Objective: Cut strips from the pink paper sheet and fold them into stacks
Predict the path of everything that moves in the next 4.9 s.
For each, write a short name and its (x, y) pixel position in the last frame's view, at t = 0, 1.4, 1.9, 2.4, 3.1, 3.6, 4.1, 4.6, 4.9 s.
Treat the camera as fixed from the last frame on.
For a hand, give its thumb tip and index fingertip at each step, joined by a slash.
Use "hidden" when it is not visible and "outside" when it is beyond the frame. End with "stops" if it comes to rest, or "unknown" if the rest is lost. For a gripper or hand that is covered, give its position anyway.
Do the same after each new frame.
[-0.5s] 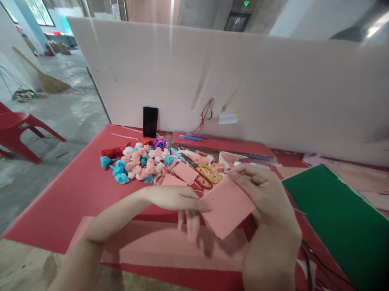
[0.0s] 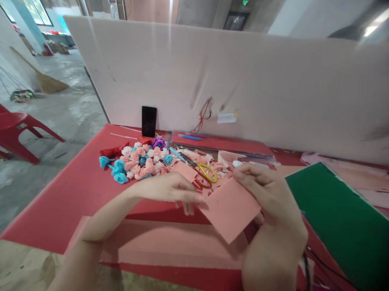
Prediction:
folded pink paper stack: (230, 209) (225, 199) (223, 198) (225, 199) (220, 165) (218, 169) (219, 169) (219, 169) (214, 174)
left hand: (211, 198)/(202, 216) (210, 191)/(192, 202) (209, 196)/(203, 204) (205, 199)/(210, 202) (204, 183)/(214, 184) (202, 181)/(213, 173) (202, 182)/(212, 181) (200, 181)/(217, 166) (195, 173)/(205, 141)
right hand: (229, 169)/(231, 179) (232, 166)/(234, 175) (228, 166)/(231, 175) (224, 167)/(229, 174) (214, 179)/(213, 181) (212, 177)/(221, 191) (209, 182)/(210, 180) (202, 183)/(201, 176) (200, 189)/(197, 177)

